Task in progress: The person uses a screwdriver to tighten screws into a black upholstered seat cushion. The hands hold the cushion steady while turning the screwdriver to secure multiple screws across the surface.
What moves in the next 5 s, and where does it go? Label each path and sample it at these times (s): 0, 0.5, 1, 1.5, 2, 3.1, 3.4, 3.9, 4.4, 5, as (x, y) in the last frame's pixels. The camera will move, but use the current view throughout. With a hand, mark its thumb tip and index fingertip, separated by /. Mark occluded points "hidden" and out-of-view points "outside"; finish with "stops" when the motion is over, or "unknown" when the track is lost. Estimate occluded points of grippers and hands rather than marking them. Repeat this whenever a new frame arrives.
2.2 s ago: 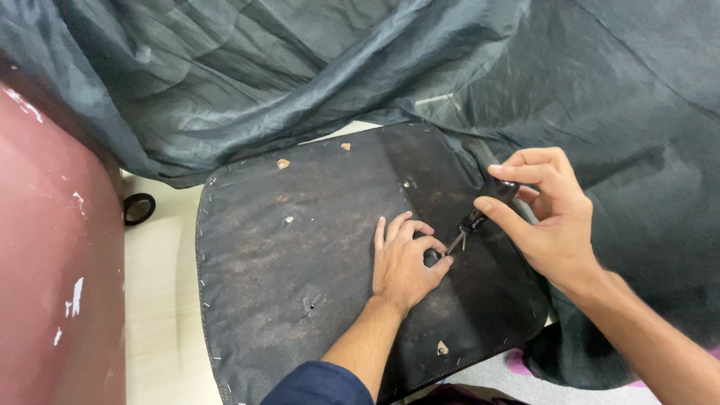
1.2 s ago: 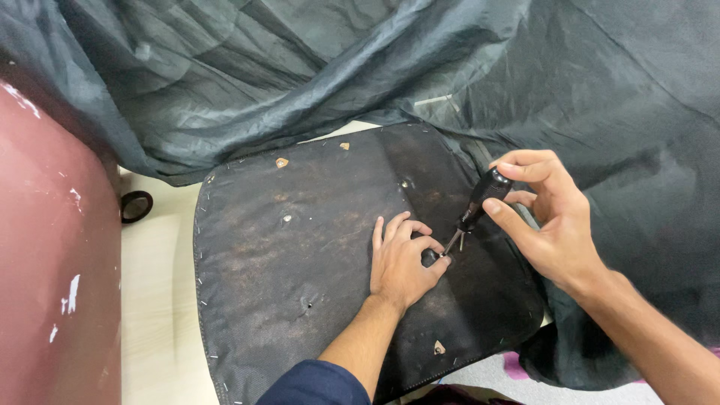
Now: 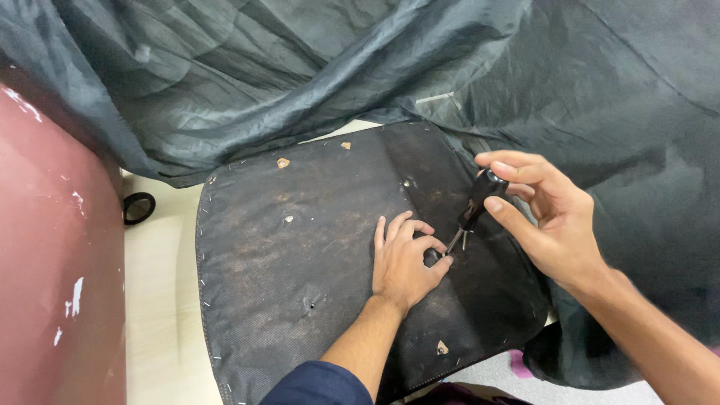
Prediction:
black-handled screwdriver: (475, 208) (484, 211) (487, 212) (486, 208) (480, 211) (485, 207) (482, 207) (487, 208) (491, 205) (483, 210)
right hand: (492, 206)/(494, 171) (505, 201)/(512, 173) (500, 196)/(508, 173) (501, 198)/(518, 169) (498, 206)/(512, 178) (504, 199)/(518, 166) (494, 198)/(513, 168) (507, 207)/(521, 176) (519, 196)/(529, 167) (505, 204)/(510, 177)

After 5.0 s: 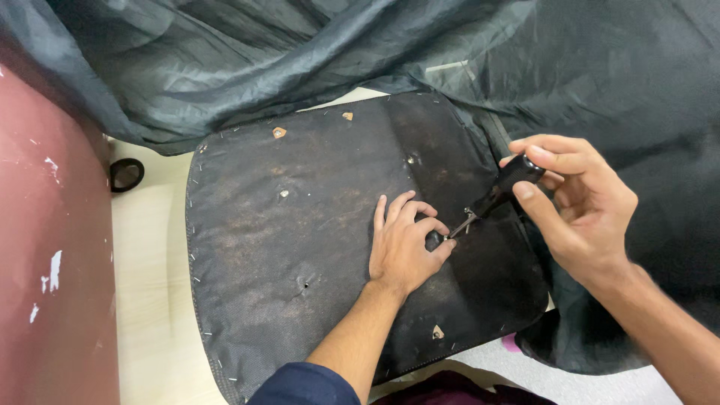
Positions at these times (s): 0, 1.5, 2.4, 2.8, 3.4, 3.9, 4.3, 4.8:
right hand: (521, 190)/(530, 160) (517, 184)/(541, 157) (516, 189)/(534, 163) (515, 192)/(523, 158) (514, 185)/(523, 151) (506, 183)/(518, 154) (505, 183)/(519, 152) (497, 186)/(514, 152)

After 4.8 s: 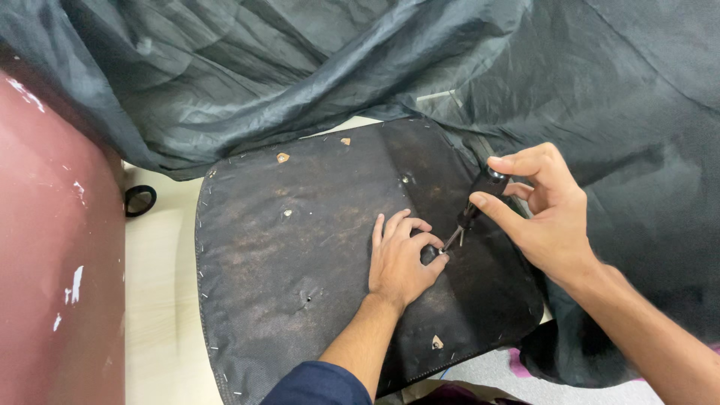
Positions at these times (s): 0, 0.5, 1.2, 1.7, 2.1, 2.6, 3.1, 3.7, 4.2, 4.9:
right hand: (479, 197)/(491, 165) (491, 195)/(496, 164) (484, 198)/(508, 151) (490, 200)/(496, 167) (494, 198)/(500, 166) (491, 196)/(500, 164) (483, 203)/(495, 165) (485, 200)/(484, 165) (480, 198)/(501, 165) (493, 197)/(506, 169)

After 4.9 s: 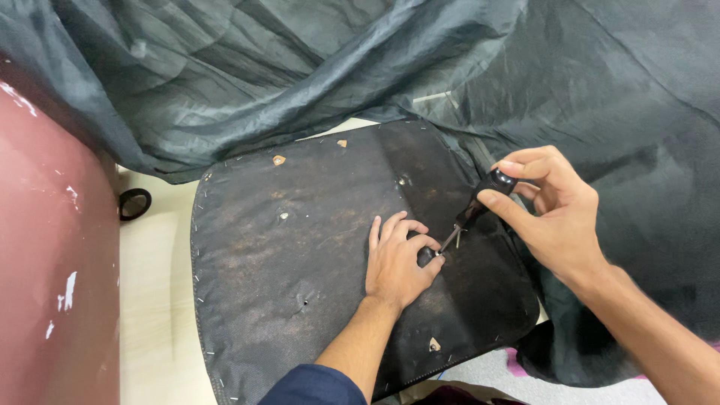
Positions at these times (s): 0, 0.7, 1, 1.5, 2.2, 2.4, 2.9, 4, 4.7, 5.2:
right hand: (489, 197)/(502, 169) (489, 197)/(491, 163) (479, 195)/(487, 162) (485, 201)/(485, 163) (478, 204)/(485, 162) (486, 199)/(504, 165) (493, 201)/(502, 160) (489, 197)/(510, 167) (489, 198)/(516, 170) (487, 197)/(502, 161)

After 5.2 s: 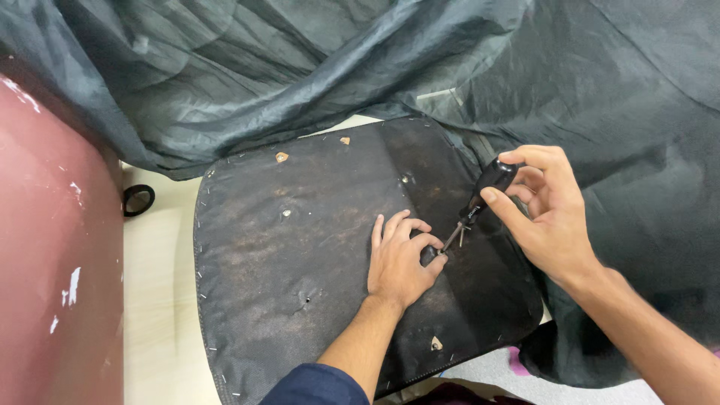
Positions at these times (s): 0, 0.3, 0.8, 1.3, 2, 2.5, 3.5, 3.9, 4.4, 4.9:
right hand: (490, 198)/(505, 161) (490, 199)/(498, 162) (490, 200)/(500, 155) (489, 196)/(500, 153) (489, 192)/(508, 160) (495, 189)/(512, 161) (507, 190)/(515, 164) (490, 186)/(506, 165) (493, 193)/(502, 161) (493, 192)/(501, 162)

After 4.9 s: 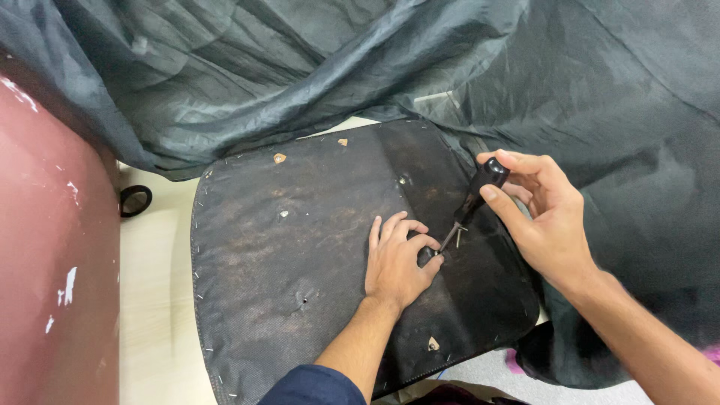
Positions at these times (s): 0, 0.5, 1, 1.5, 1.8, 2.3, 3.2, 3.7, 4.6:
black-handled screwdriver: (472, 199) (469, 201) (473, 201) (464, 200) (463, 207) (465, 203) (463, 201) (465, 203) (454, 204)
right hand: (488, 192)/(497, 162) (483, 191)/(491, 163) (484, 190)/(505, 161) (481, 196)/(489, 167) (465, 199)/(484, 173) (469, 194)/(487, 164) (481, 192)/(487, 161) (478, 194)/(486, 164) (458, 201)/(474, 172)

